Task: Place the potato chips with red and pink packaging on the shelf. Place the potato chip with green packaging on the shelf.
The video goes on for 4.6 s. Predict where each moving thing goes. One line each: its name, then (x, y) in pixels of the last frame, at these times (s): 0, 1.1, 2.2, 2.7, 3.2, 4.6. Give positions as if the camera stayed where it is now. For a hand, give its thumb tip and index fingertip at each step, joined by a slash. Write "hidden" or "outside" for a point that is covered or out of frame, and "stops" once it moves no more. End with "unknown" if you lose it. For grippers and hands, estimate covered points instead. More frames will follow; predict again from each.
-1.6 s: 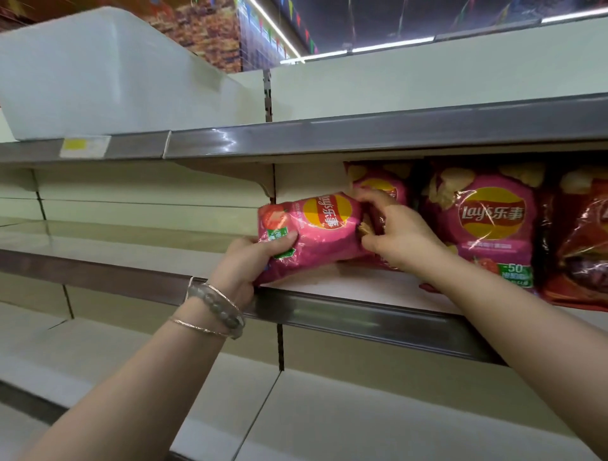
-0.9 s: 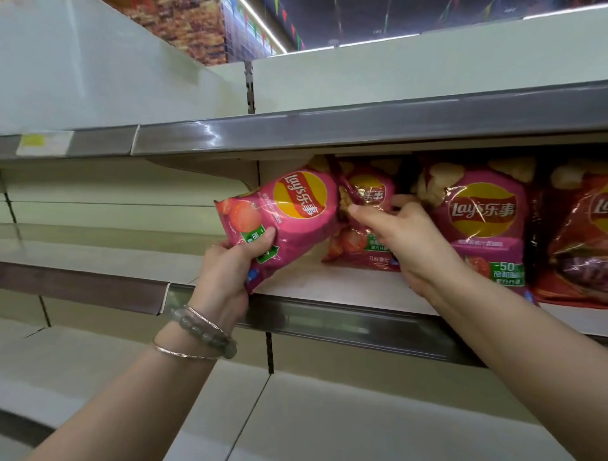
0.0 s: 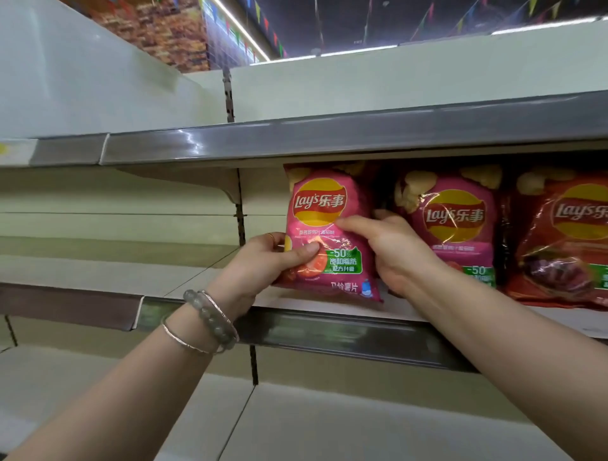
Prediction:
left hand: (322, 250)/(306, 244) (312, 259)/(292, 243) outside outside outside outside
right hand: (328, 224)/(341, 214) (339, 241)/(334, 210) outside outside outside outside

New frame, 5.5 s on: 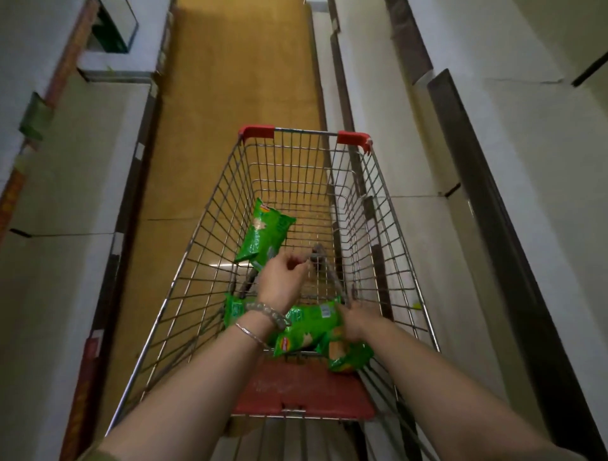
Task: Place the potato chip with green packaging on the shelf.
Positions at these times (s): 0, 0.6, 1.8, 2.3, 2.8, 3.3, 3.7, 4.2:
green Lay's chip bag: (348, 347) (345, 330) (299, 263) (329, 300) (319, 307) (259, 280) (263, 284) (268, 273)
green Lay's chip bag: (306, 329) (306, 329) (306, 329) (306, 329) (301, 330) (295, 330) (314, 309) (326, 274)
left hand: (306, 261)/(308, 259) (303, 289)/(301, 285) (257, 271)/(270, 289) (275, 269)/(282, 278) (296, 334)/(299, 309) (271, 291)/(253, 288) (272, 299)/(253, 295) (280, 297)/(255, 293)
right hand: (340, 337)/(333, 298) (334, 321)/(339, 318) (340, 276)/(332, 266) (352, 273)/(348, 273) (313, 255)/(291, 248) (304, 334)/(297, 295) (315, 318)/(318, 296) (321, 269)/(325, 246)

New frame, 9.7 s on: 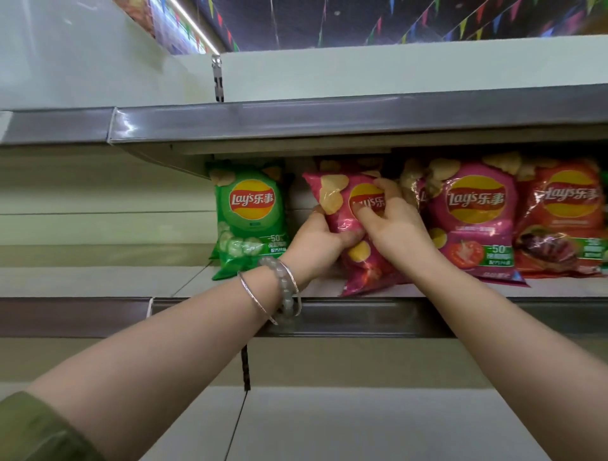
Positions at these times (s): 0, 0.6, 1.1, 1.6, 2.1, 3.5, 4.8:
pink Lay's chip bag: (361, 228) (347, 220) (363, 220) stops
green Lay's chip bag: (250, 219) (250, 219) (260, 216) (279, 227) stops
left hand: (363, 232)/(346, 212) (309, 215)/(286, 188) (251, 264)/(243, 218) (157, 255)/(149, 214) outside outside outside
right hand: (356, 202)/(367, 205) (341, 215)/(348, 187) (262, 237)/(262, 219) (131, 228)/(125, 218) outside outside outside

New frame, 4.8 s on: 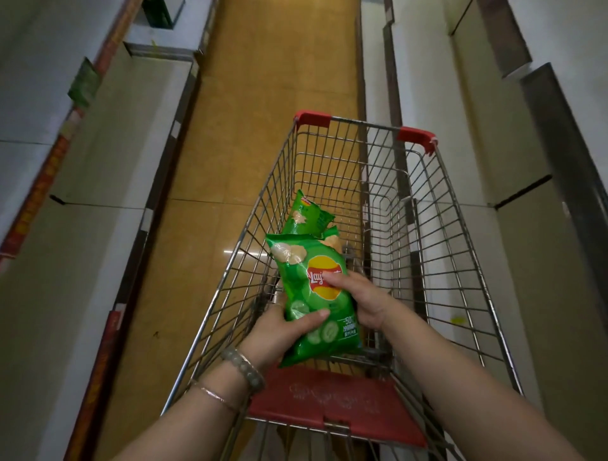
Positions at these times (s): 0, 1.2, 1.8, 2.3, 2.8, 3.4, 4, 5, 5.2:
green Lay's chip bag: (315, 297) (283, 295) (285, 307) (304, 293) (509, 221) hidden hidden hidden hidden
green Lay's chip bag: (307, 219) (315, 229) (333, 254) (398, 292) hidden hidden hidden hidden hidden
left hand: (335, 314)/(315, 300) (300, 290)/(274, 283) (297, 304)/(274, 296) (333, 292)/(302, 276) outside/(576, 202) unknown
right hand: (323, 286)/(307, 278) (303, 248)/(309, 232) (333, 274)/(350, 251) (431, 338)/(398, 271) unknown

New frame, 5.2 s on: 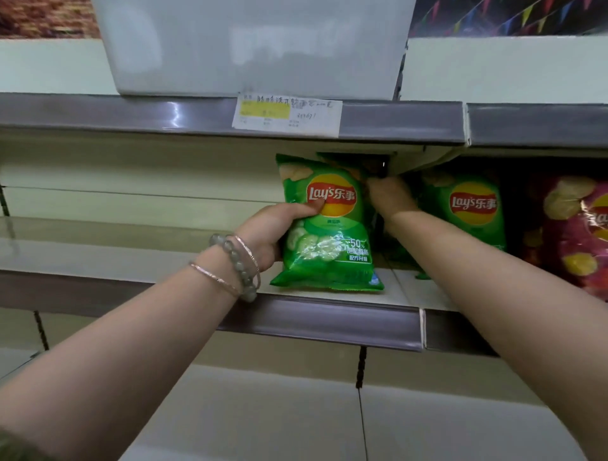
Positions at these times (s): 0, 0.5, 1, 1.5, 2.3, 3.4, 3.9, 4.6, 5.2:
pink Lay's chip bag: (579, 238) (579, 238) (579, 238) (579, 238) (579, 238) (579, 238) (606, 234) (577, 229) outside
green Lay's chip bag: (465, 219) (465, 219) (465, 219) (465, 219) (460, 223) (447, 214) stops
green Lay's chip bag: (328, 225) (351, 207) stops
left hand: (327, 208)/(328, 215) (350, 206)/(337, 189) (351, 172)/(327, 183) (353, 185)/(319, 189) (442, 252)/(404, 237) (442, 249)/(414, 221) outside/(551, 242) (591, 266)/(533, 207) outside/(566, 185)
right hand: (363, 178)/(362, 188) (349, 196)/(380, 182) (355, 179)/(371, 185) (353, 191)/(383, 187) (457, 244)/(504, 208) (458, 223)/(485, 184) (597, 219)/outside (577, 212)/(562, 200) outside

